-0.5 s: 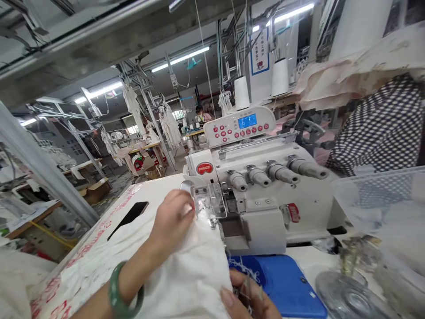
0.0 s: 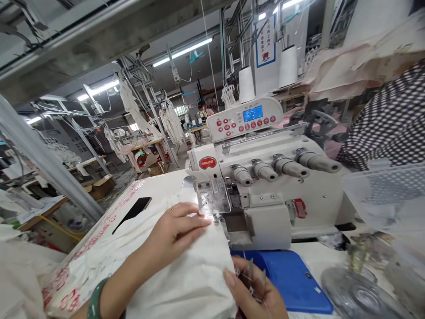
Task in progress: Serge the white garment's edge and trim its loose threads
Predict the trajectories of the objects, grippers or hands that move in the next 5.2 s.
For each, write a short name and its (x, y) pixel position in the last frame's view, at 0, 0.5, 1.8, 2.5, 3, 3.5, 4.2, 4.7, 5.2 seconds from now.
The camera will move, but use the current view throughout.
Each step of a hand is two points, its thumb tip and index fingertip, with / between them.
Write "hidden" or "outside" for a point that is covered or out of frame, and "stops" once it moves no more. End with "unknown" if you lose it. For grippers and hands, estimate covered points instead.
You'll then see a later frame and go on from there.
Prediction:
white garment with patterned inside: (169, 266) (150, 251) (136, 252) (131, 244) (114, 266) (107, 275) (92, 282) (93, 317) (110, 306)
metal thread snips: hidden hidden hidden hidden hidden (212, 290) (198, 255) (168, 317) (134, 295)
left hand: (202, 229)/(212, 225) (200, 280)/(217, 240) (206, 232)/(214, 233) (194, 220)/(202, 224) (165, 257)/(178, 230) (159, 260)/(175, 231) (131, 272)/(143, 250) outside (93, 240)/(98, 246)

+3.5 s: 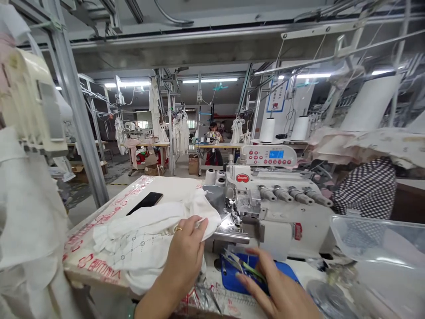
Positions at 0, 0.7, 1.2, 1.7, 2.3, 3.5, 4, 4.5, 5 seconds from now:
white garment with patterned inside: (153, 237) (144, 239) (151, 261) (158, 259) (143, 272) (137, 262) (140, 265) (149, 277) (156, 275)
metal thread snips: (240, 264) (234, 238) (206, 276) (181, 254) (155, 231) (219, 273) (162, 263) (213, 298) hidden
left hand: (196, 237)/(209, 220) (177, 239)/(184, 226) (127, 277)/(135, 269) (150, 207)/(148, 214) (134, 212)/(130, 218) (69, 283)/(57, 300) (121, 231)/(124, 228) (118, 235)/(125, 223) (129, 219)/(124, 229)
right hand: (245, 267)/(244, 251) (231, 235)/(232, 232) (202, 283)/(204, 265) unknown

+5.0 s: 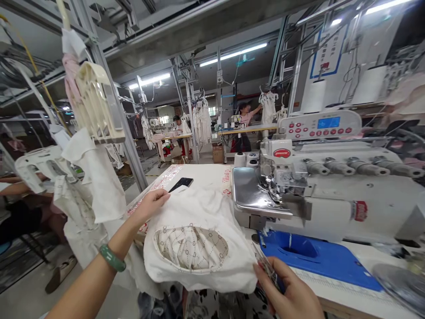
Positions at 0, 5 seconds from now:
white garment with patterned inside: (198, 239) (156, 53)
left hand: (171, 194)/(167, 203) (143, 202)/(140, 195)

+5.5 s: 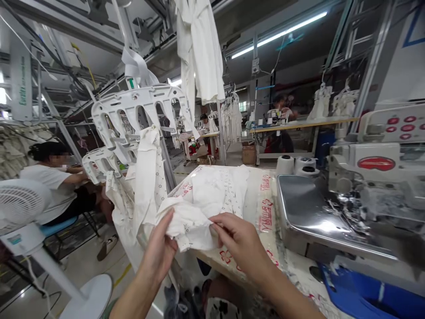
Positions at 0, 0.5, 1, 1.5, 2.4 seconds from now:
white garment with patterned inside: (203, 206) (208, 194) (223, 198) (204, 178) (224, 232)
left hand: (175, 211)/(177, 203) (175, 180)/(165, 197) (216, 190)/(214, 203) (170, 101)/(173, 110) (259, 264)/(259, 243)
right hand: (214, 224)/(205, 226) (266, 179)/(266, 187) (268, 174)/(268, 180) (248, 150)/(240, 149) (284, 201)/(270, 196)

